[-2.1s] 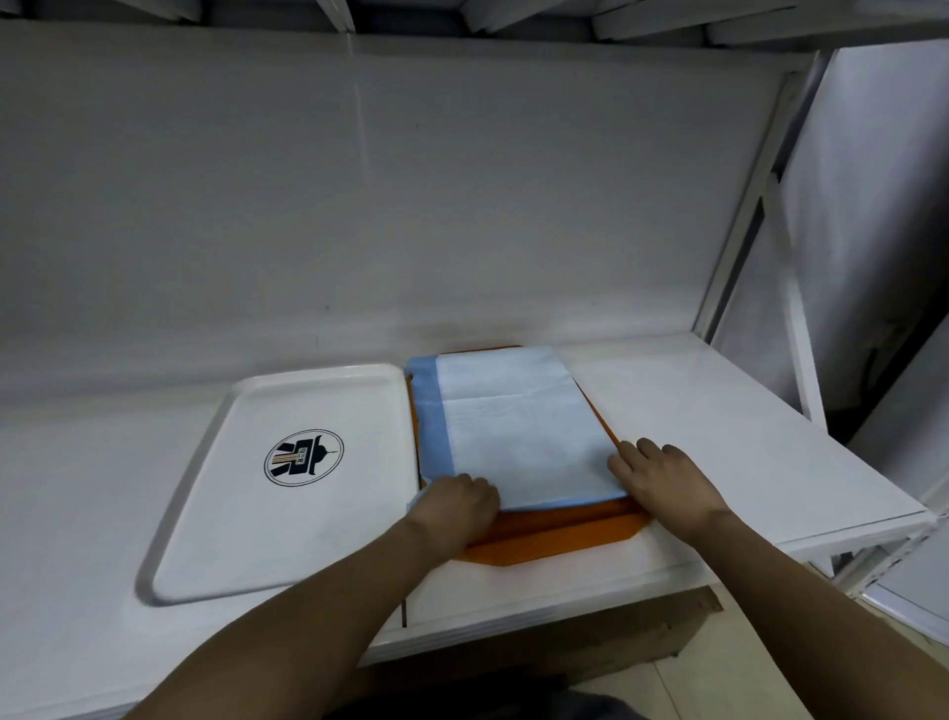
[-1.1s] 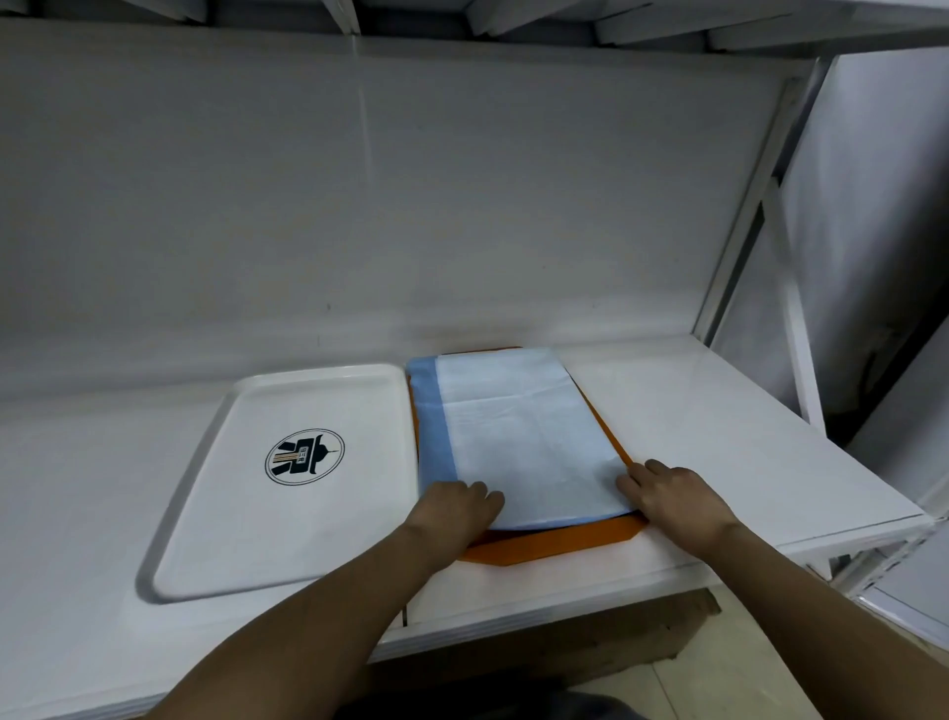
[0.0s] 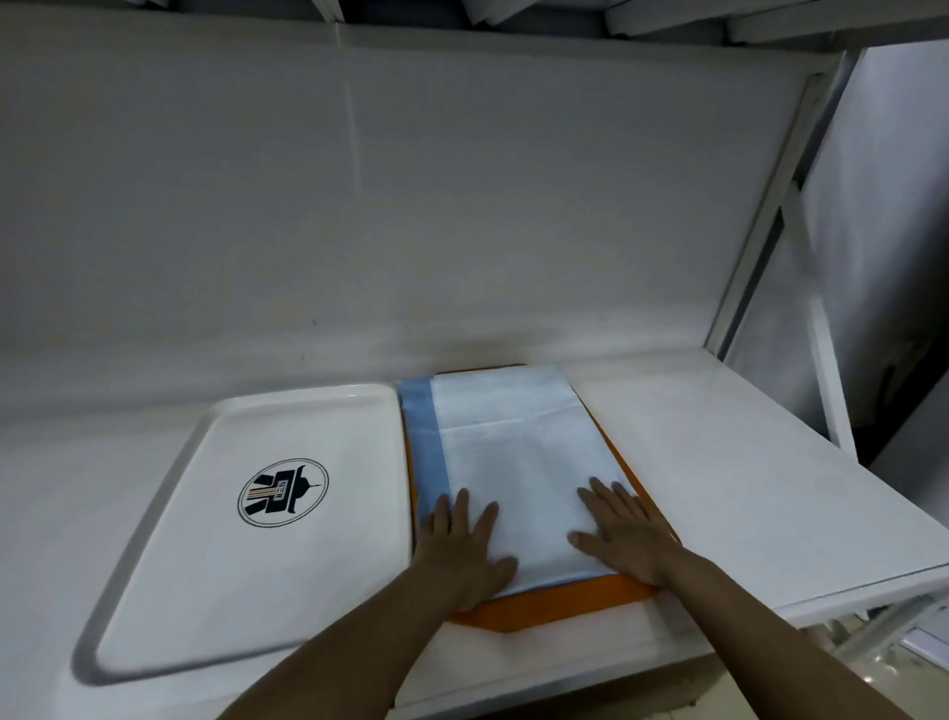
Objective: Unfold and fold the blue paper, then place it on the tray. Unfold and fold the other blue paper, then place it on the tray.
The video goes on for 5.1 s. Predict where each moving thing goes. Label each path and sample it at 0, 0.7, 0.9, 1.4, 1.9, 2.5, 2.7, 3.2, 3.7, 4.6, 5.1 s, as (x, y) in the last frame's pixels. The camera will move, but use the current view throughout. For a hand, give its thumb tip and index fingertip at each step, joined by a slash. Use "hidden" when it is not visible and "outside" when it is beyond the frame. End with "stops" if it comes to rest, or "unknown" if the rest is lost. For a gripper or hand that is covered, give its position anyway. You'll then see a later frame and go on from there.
left hand: (512, 558)/(492, 497) (510, 437)/(492, 455) (502, 430)/(461, 401) (487, 414)/(468, 385) (486, 423)/(447, 401) (498, 557)/(475, 511) (513, 558)/(492, 566) (523, 609)/(492, 568) (421, 515)/(410, 514) unknown
right hand: (577, 535)/(580, 479) (509, 428)/(531, 400) (512, 423)/(547, 402) (499, 408)/(516, 384) (510, 411)/(535, 392) (559, 524)/(570, 484) (564, 530)/(575, 519) (596, 564)/(598, 537) (533, 489)/(548, 486) outside unknown

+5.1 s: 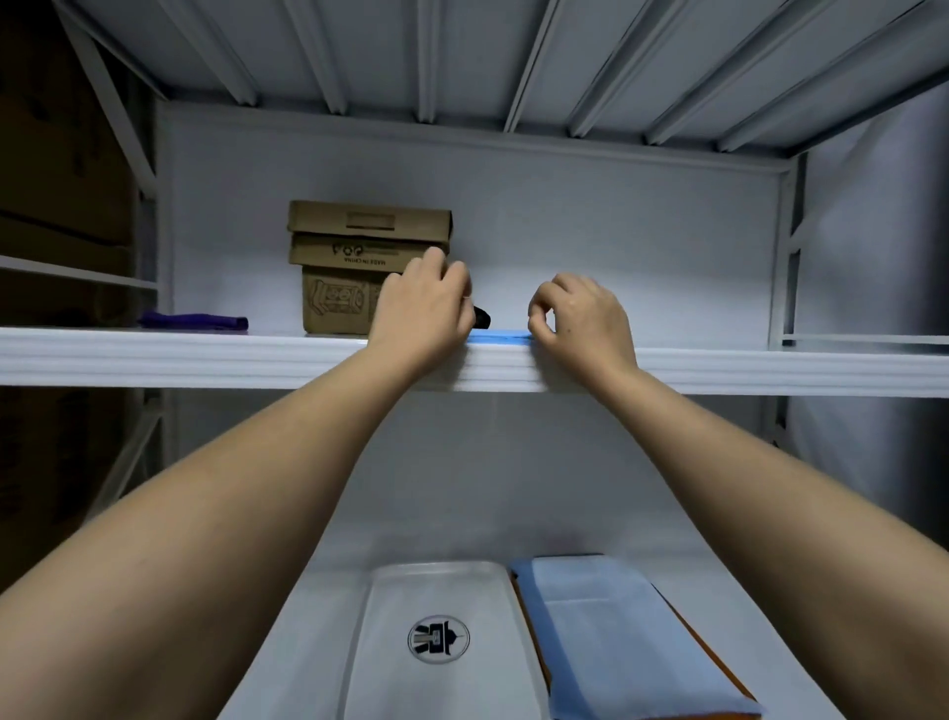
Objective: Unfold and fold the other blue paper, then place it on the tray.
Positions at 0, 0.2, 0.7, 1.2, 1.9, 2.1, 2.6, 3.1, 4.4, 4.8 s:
blue and white paper pad: (501, 337) (501, 337) (502, 336) (503, 324) (494, 387) (488, 455) (451, 591) (459, 628) (656, 665) (654, 658)
left hand: (462, 292)/(453, 284) (455, 296)/(419, 291) (447, 323)/(430, 323) (434, 317)/(431, 322) (373, 392)/(375, 377) (363, 441)/(362, 436) (350, 554)/(355, 550) (366, 630)/(377, 630) (586, 686)/(589, 647) outside/(620, 681)
right hand: (542, 305)/(541, 313) (554, 303)/(561, 296) (565, 333)/(578, 335) (613, 319)/(595, 303) (618, 393)/(658, 383) (580, 444)/(591, 433) (518, 585)/(505, 580) (521, 637)/(516, 611) (751, 667)/(748, 641) (737, 643)/(740, 631)

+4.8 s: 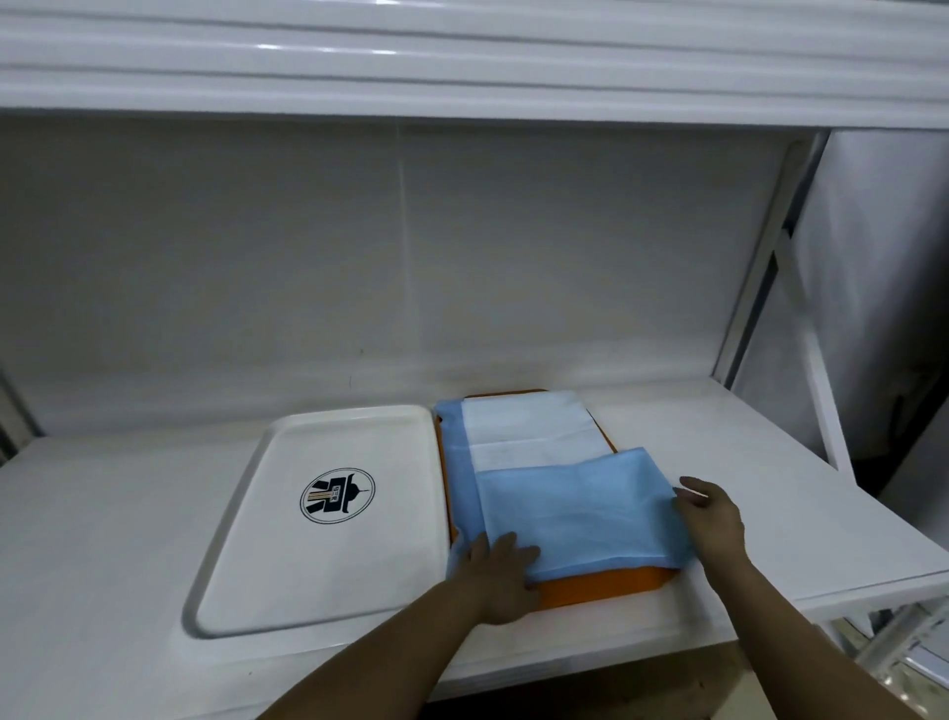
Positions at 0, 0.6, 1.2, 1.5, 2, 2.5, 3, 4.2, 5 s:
blue and white paper pad: (578, 515) (562, 505) (504, 530) (461, 509) (463, 531) (460, 538) (462, 534) (422, 539) (295, 573)
left hand: (543, 591)/(535, 541) (536, 519)/(528, 518) (377, 435)/(390, 436) (298, 467)/(318, 460) (245, 552)/(261, 511) (310, 565)/(303, 550) (397, 580)/(392, 524) (372, 461)/(364, 415) (68, 462)/(100, 462)
right hand: (678, 499)/(684, 483) (628, 444)/(624, 437) (400, 470)/(394, 435) (444, 518)/(428, 475) (424, 646)/(404, 615) (399, 557)/(419, 544) (467, 536)/(493, 522) (388, 430)/(384, 437) (146, 539)/(183, 452)

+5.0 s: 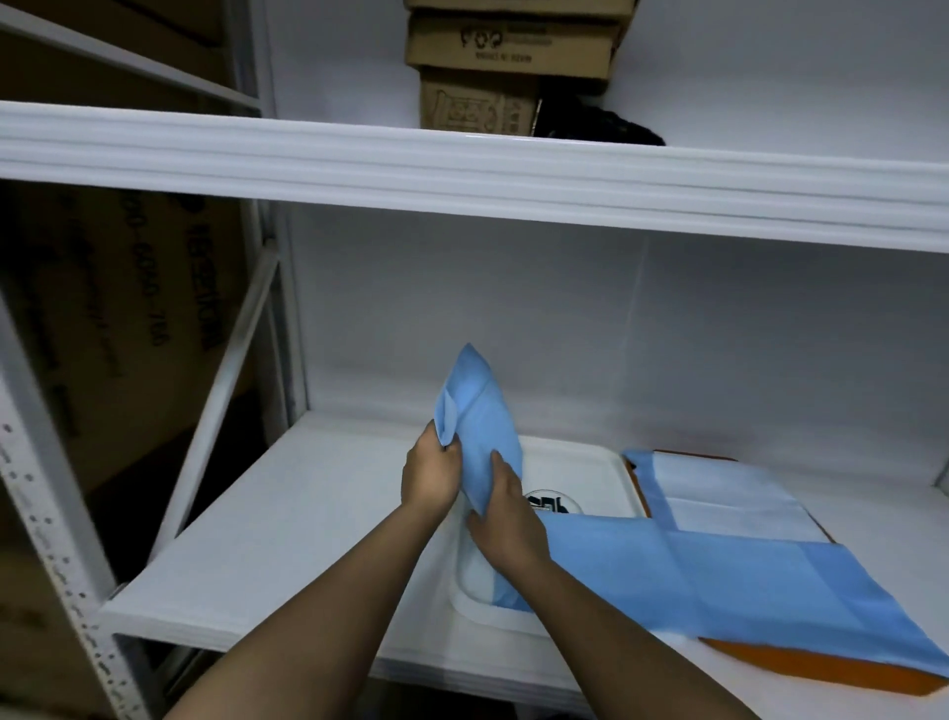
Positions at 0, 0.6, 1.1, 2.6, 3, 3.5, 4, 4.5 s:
blue and white paper pad: (593, 564) (561, 562) (549, 568) (570, 569) (572, 566) (570, 567) (569, 565) (565, 526)
left hand: (446, 436)/(460, 441) (335, 461)/(345, 453) (329, 538)/(321, 540) (565, 593)/(545, 547) (571, 606)/(558, 576) (476, 578)/(482, 565) (457, 529)/(463, 520) (462, 452)/(463, 439)
right hand: (469, 506)/(496, 446) (463, 567)/(451, 519) (450, 650)/(442, 614) (628, 690)/(612, 641) (690, 692)/(678, 648) (686, 611)/(666, 591) (696, 552)/(691, 565) (684, 468)/(677, 474)

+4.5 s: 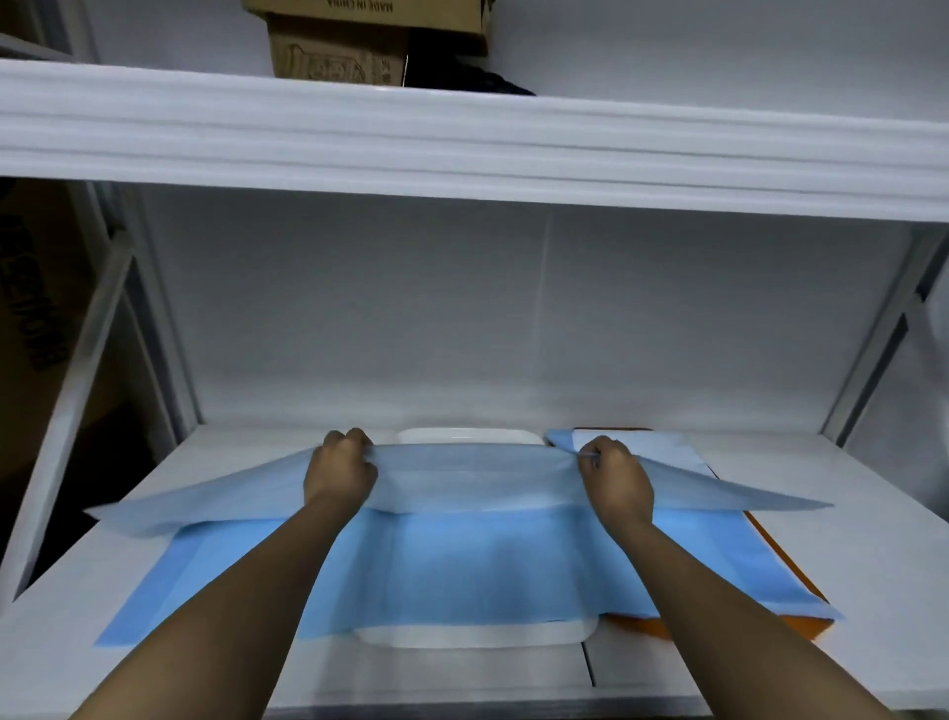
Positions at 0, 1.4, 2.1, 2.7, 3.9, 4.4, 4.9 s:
blue and white paper pad: (474, 527) (470, 492) (473, 507) (478, 512) (474, 502) (477, 514) (472, 555)
left hand: (359, 460)/(361, 445) (412, 428)/(388, 397) (425, 493)/(411, 469) (395, 500)/(401, 475) (376, 455)/(371, 452) (328, 452)/(343, 444) (233, 597)/(261, 584)
right hand: (592, 452)/(586, 457) (550, 437)/(556, 407) (527, 482)/(542, 466) (556, 510)/(554, 487) (550, 498)/(561, 471) (604, 466)/(596, 459) (677, 584)/(655, 569)

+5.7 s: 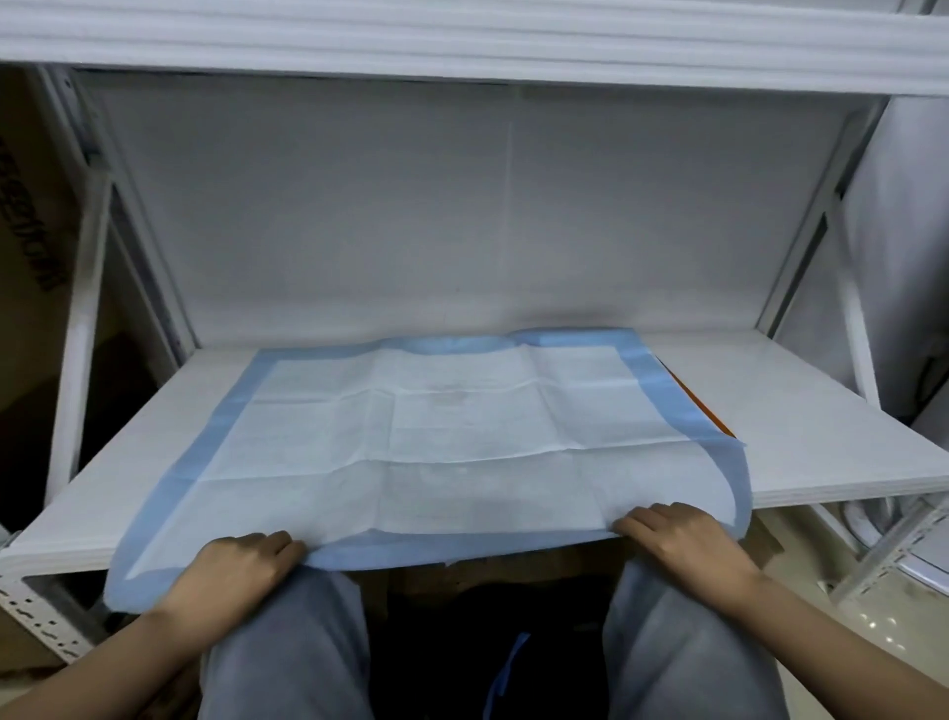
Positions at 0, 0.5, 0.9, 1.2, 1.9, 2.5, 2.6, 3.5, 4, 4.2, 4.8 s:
blue and white paper pad: (452, 438) (455, 438) (453, 447) (451, 444) (450, 440) (444, 404) (447, 393) (469, 378) (483, 415) (490, 416) (442, 356)
left hand: (257, 579)/(282, 565) (278, 559)/(275, 564) (362, 544)/(347, 555) (443, 503)/(436, 457) (446, 485)/(457, 458) (430, 389)/(444, 389) (424, 373)/(437, 363) (503, 369)/(468, 334) (387, 356)/(370, 319) (431, 358)/(433, 327) (347, 234)/(337, 252)
right hand: (657, 560)/(624, 533) (707, 516)/(683, 502) (648, 531)/(645, 536) (499, 568)/(498, 550) (515, 559)/(500, 548) (529, 370)/(516, 358) (528, 331)/(514, 319) (497, 199)/(468, 189) (587, 227)/(577, 206) unknown

